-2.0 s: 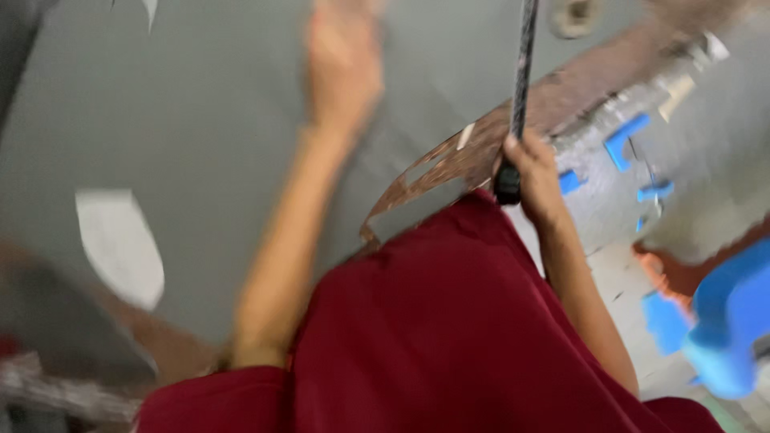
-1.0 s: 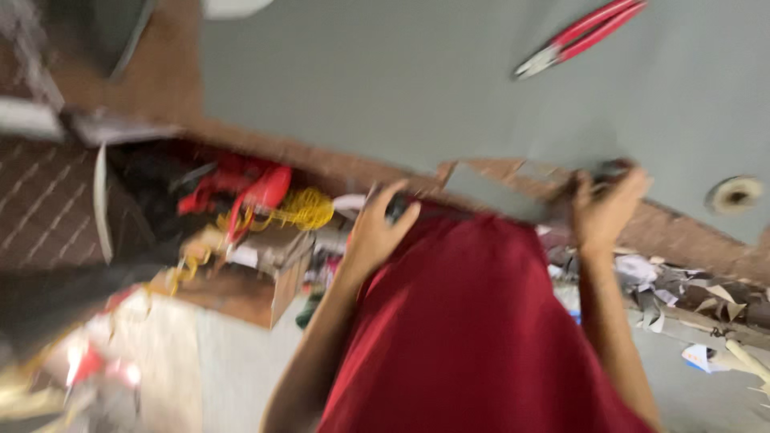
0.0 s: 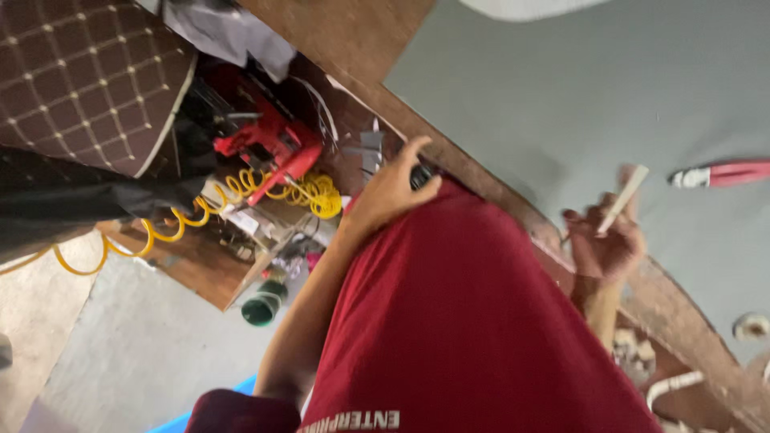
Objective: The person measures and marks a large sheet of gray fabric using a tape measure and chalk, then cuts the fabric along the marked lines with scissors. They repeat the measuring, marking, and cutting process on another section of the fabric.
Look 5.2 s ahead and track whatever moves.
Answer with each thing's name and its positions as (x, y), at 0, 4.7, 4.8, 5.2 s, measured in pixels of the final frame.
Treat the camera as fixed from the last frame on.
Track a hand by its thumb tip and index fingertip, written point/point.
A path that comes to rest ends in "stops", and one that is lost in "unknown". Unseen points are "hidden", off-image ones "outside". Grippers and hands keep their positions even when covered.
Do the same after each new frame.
tape measure with black case: (420, 177) (414, 80) stops
white chalk pencil: (622, 200) (498, 5) (498, 6) (513, 0)
left hand: (433, 181)/(420, 141) (399, 141)/(395, 109) stops
right hand: (618, 223)/(624, 186) (467, 0)/(491, 7) outside/(487, 9) outside/(492, 13)

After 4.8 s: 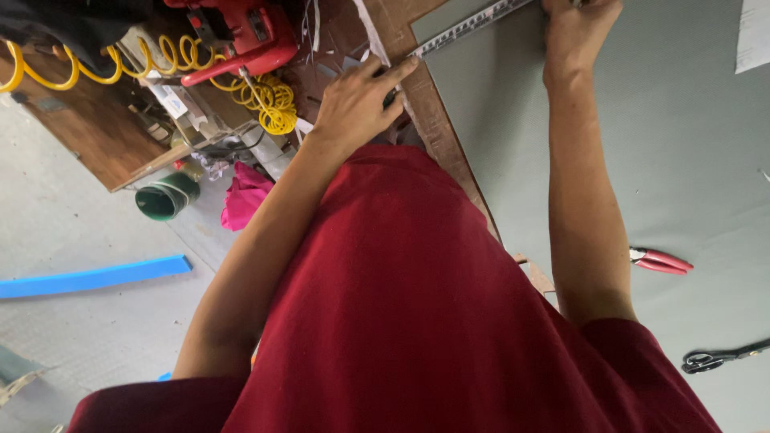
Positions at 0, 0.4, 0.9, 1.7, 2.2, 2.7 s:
tape measure with black case: (448, 38) (445, 38) (444, 37) (468, 23) (470, 24) (490, 28)
white chalk pencil: (577, 2) (594, 5) (615, 9) (599, 10) (601, 3) (624, 126)
left hand: (400, 98)/(413, 60) (398, 97)/(412, 58) (399, 97)/(413, 58) (398, 101)/(413, 63) (398, 100)/(413, 63) (407, 104)/(432, 62)
right hand: outside outside/(568, 8) outside outside outside (648, 109)/(623, 100)

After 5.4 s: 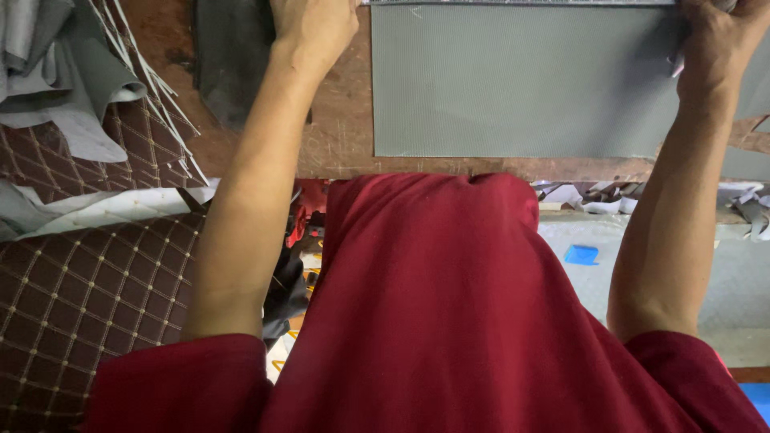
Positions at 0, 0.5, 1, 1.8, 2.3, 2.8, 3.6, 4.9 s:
tape measure with black case: (511, 2) hidden hidden outside outside (485, 19) (491, 147) (500, 150)
white chalk pencil: (680, 66) (710, 74) (742, 82) (745, 64) hidden hidden (666, 155) (663, 202)

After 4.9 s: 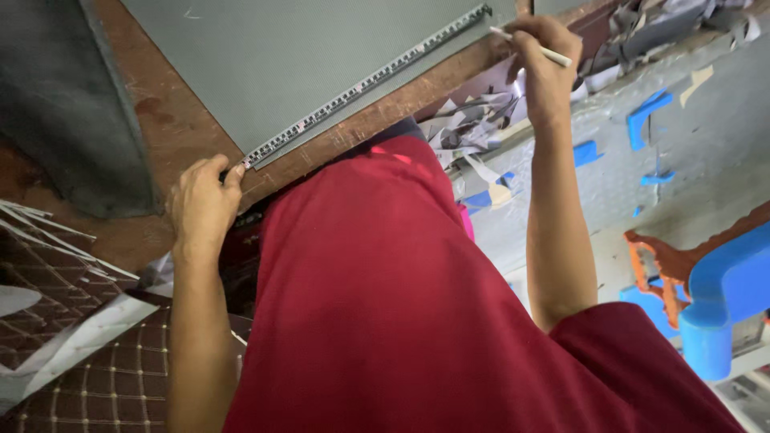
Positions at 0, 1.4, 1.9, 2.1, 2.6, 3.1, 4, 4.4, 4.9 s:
tape measure with black case: (359, 91) (388, 76) (449, 14) outside (459, 0) (457, 7) (456, 3) (454, 4) outside
white chalk pencil: (533, 47) (580, 37) outside outside outside outside outside outside outside
left hand: (240, 167)/(227, 171) (282, 168)/(272, 177) (423, 133)/(402, 129) (510, 73)/(471, 44) (500, 68)/(475, 41) (498, 74)/(472, 41) (495, 75)/(470, 39) (494, 78)/(469, 43) (493, 86)/(463, 50)
right hand: (521, 33)/(510, 30) (555, 10)/(538, 1) outside outside outside outside outside outside outside

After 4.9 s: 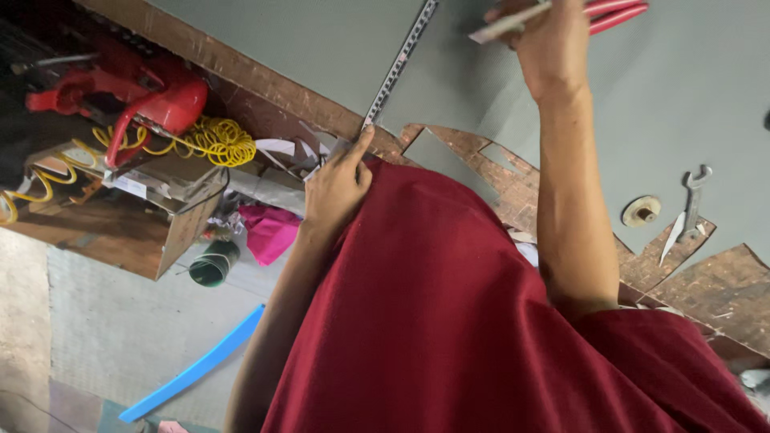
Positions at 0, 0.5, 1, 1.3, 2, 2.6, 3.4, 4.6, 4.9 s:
tape measure with black case: (390, 82) (394, 68) (394, 68) (393, 68) outside hidden hidden outside outside
white chalk pencil: (511, 20) outside (489, 0) outside (345, 94) (275, 69) (276, 90) (296, 69) (295, 72)
left hand: (361, 169)/(368, 126) (360, 166)/(367, 123) (361, 166)/(368, 123) (362, 164)/(366, 119) outside unknown
right hand: outside/(525, 2) outside outside outside (327, 84)/(318, 77) (256, 56)/(253, 44) (268, 70)/(267, 62) (274, 48)/(283, 40) (272, 52)/(279, 45)

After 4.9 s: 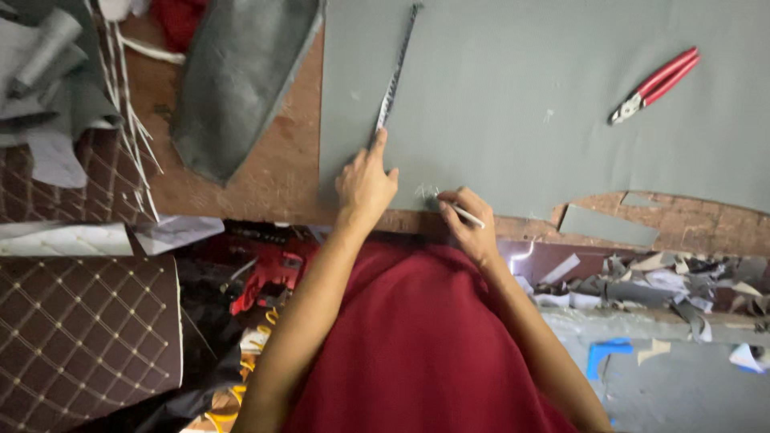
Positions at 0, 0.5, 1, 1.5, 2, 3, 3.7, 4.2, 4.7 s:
tape measure with black case: (391, 93) (372, 144) (391, 99) (386, 102) (377, 134) hidden hidden hidden hidden
white chalk pencil: (461, 212) (461, 225) (467, 219) (461, 213) (470, 219) (468, 227) (488, 218) (485, 213) (493, 211)
left hand: (397, 173)/(381, 127) (396, 173)/(380, 139) (395, 175)/(380, 132) (393, 175)/(378, 131) (393, 174)/(381, 131) (394, 173)/(380, 140) (396, 176)/(383, 140) (397, 175)/(383, 147) (397, 176)/(384, 140)
right hand: (442, 206)/(442, 199) (445, 219)/(444, 211) (452, 217)/(448, 211) (452, 208)/(447, 201) (458, 214)/(455, 209) (456, 216)/(455, 213) (471, 212)/(466, 208) (475, 209)/(472, 202) (480, 206)/(476, 200)

